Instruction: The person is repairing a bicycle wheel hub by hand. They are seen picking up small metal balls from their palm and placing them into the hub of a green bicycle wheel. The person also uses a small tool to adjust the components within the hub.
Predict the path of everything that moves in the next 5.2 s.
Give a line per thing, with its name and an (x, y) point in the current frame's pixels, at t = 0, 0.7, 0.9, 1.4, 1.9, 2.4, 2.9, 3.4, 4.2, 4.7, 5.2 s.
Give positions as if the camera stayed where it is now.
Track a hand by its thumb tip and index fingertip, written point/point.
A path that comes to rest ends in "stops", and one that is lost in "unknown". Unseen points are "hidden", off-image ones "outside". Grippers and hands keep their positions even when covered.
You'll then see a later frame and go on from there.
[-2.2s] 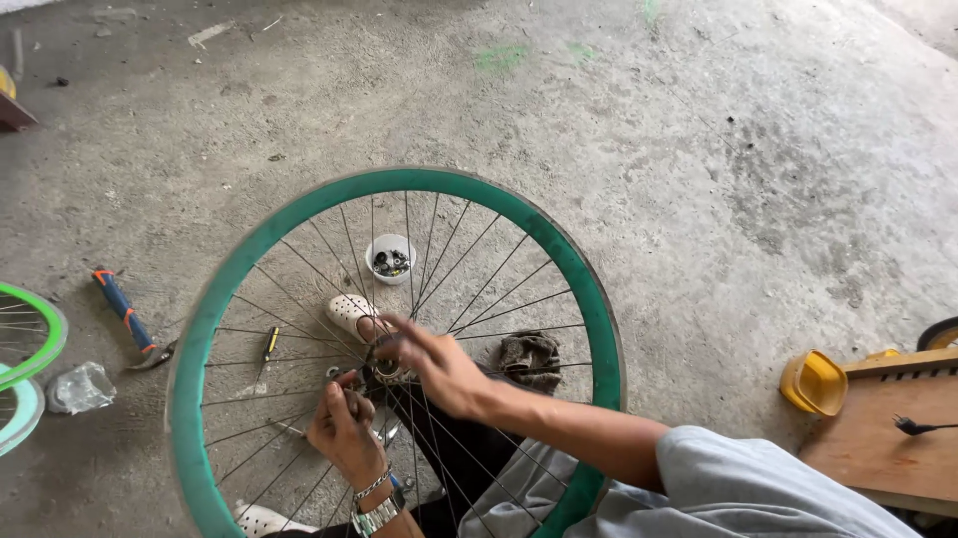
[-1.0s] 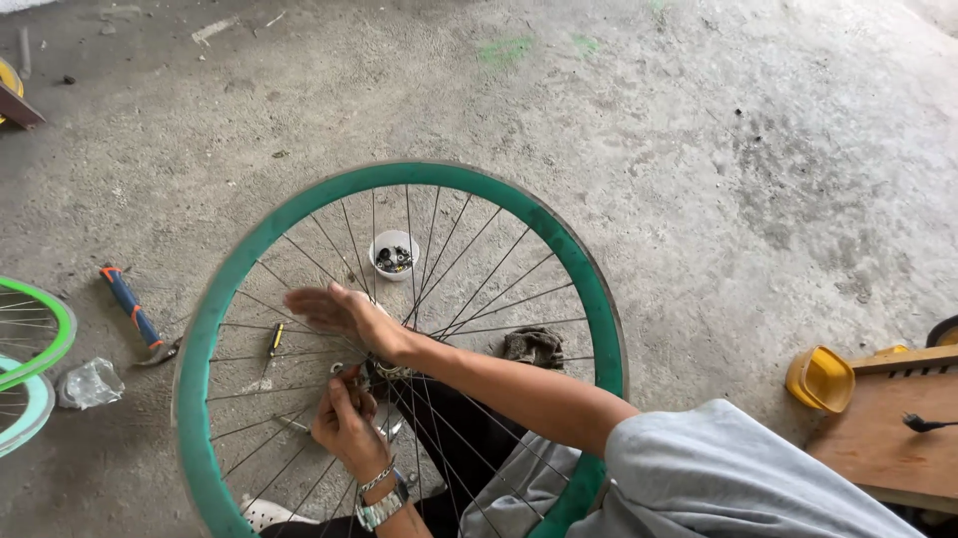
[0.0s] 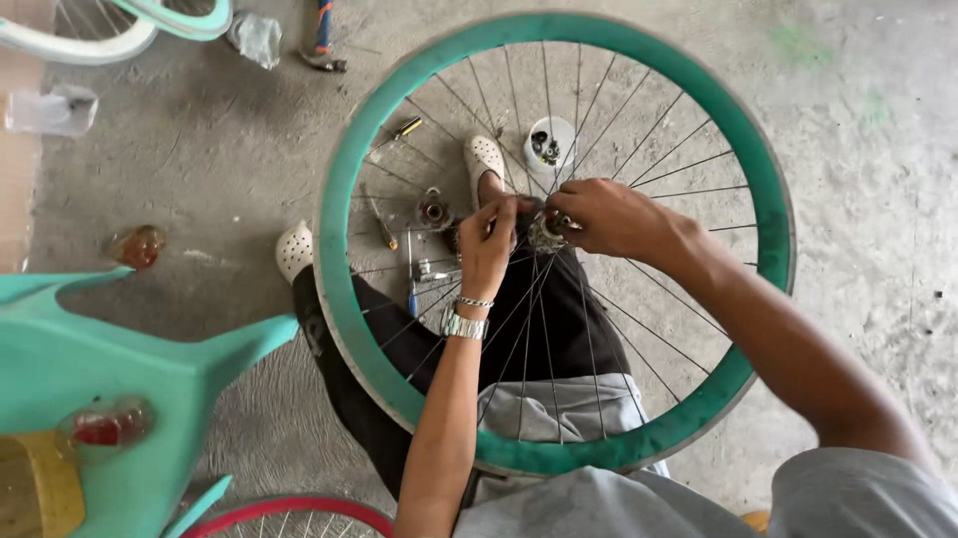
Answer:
green bicycle wheel: (554, 235) (537, 236) (540, 236) (536, 237) (528, 239) (552, 234) stops
left hand: (513, 200)/(531, 210) (505, 201)/(526, 209) (506, 200)/(525, 208) (502, 200)/(522, 207) (495, 211)/(505, 216) (512, 203)/(527, 218) (513, 202)/(530, 217) stops
right hand: (560, 233)/(559, 218) (566, 222)/(558, 223) (563, 221)/(573, 224) (559, 223)/(557, 224) (534, 222)/(538, 233) (560, 242)/(562, 233) (547, 246)/(554, 243) (558, 247)/(571, 240) (566, 247)/(572, 229) (559, 236)/(556, 227) (560, 229)/(550, 218)

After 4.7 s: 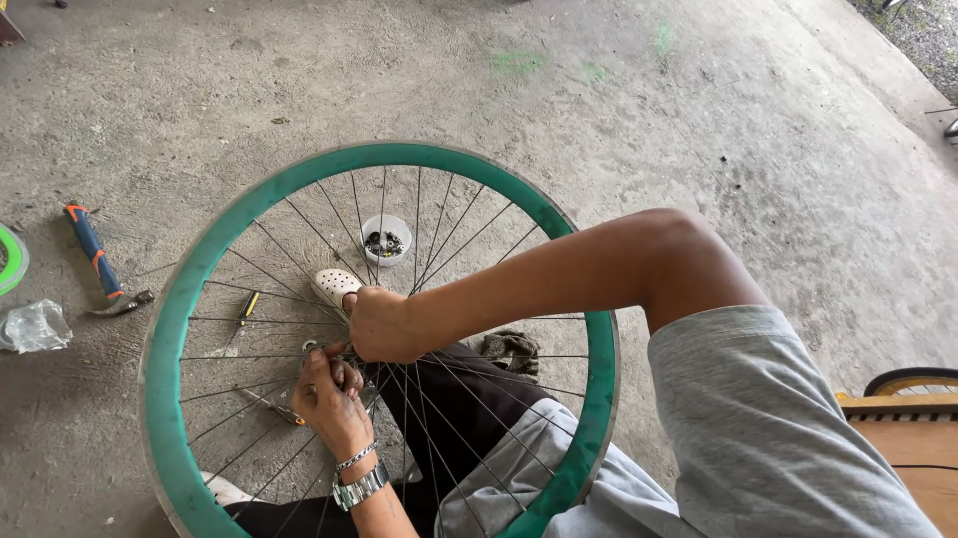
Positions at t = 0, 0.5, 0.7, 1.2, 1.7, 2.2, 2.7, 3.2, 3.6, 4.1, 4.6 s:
right hand: (391, 349)/(385, 342) (389, 342)/(377, 338) (385, 332)/(377, 336) (377, 349)/(389, 345) (396, 352)/(393, 341) (395, 347)/(392, 339) (381, 324)/(409, 337) (384, 357)/(385, 348) (368, 353)/(379, 352) (376, 344)/(380, 341) (370, 340)/(382, 333)

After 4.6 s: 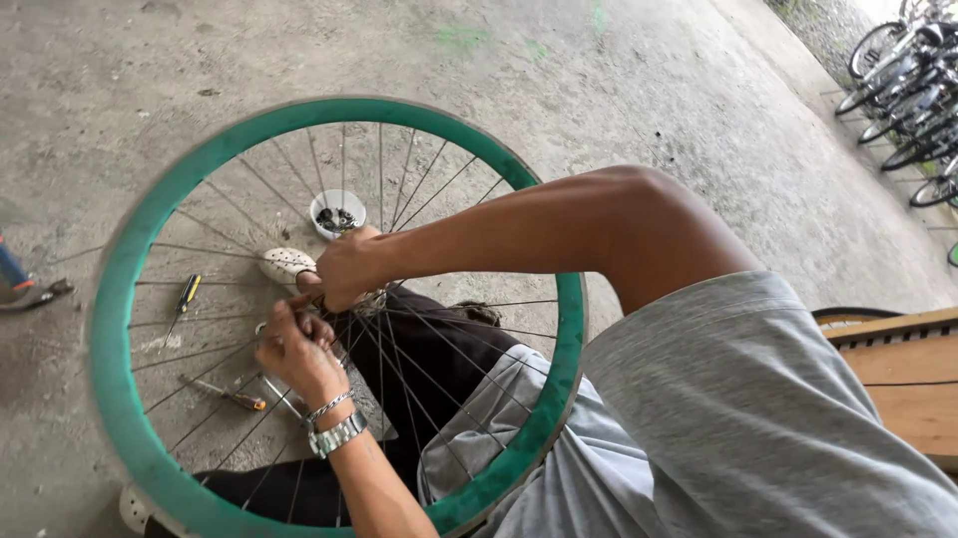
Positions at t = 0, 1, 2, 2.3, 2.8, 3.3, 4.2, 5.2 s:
green bicycle wheel: (341, 311) (343, 320) (340, 321) (347, 317) (343, 310) (347, 312) (344, 319) (367, 289)
left hand: (279, 304)/(308, 298) (272, 311)/(305, 304) (267, 323)/(297, 318) (262, 323)/(296, 321) (271, 319)/(303, 314) (279, 317)/(312, 313) (279, 328)/(276, 287) (362, 298)/(322, 271)
right hand: (341, 295)/(351, 290) (357, 294)/(370, 293) (356, 311)/(347, 307) (361, 297)/(353, 295) (349, 301)/(348, 302) (345, 306)/(349, 299) (317, 350)/(313, 325) (370, 287)/(358, 273)

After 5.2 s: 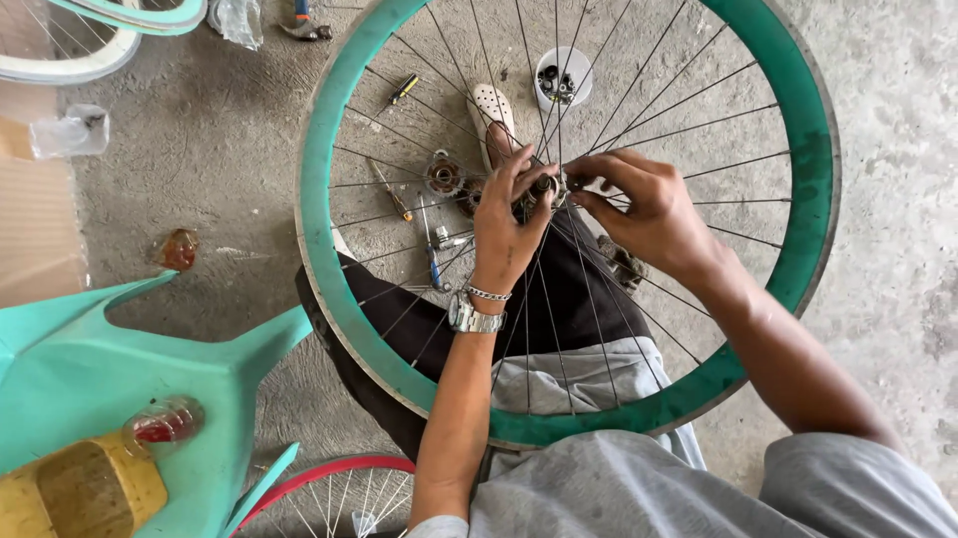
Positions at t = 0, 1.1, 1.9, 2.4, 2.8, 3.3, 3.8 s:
green bicycle wheel: (561, 191) (531, 200) (534, 199) (533, 203) (527, 203) (527, 198) (522, 205)
left hand: (550, 194)/(531, 145) (544, 200)/(526, 153) (543, 200)/(527, 154) (544, 199)/(531, 158) (532, 209)/(520, 176) (530, 204)/(515, 177) (535, 202)/(519, 177)
right hand: (567, 196)/(565, 174) (533, 190)/(529, 182) (537, 193)/(531, 177) (539, 198)/(540, 183) (541, 190)/(539, 179) (540, 191)/(541, 182) (535, 192)/(520, 175)

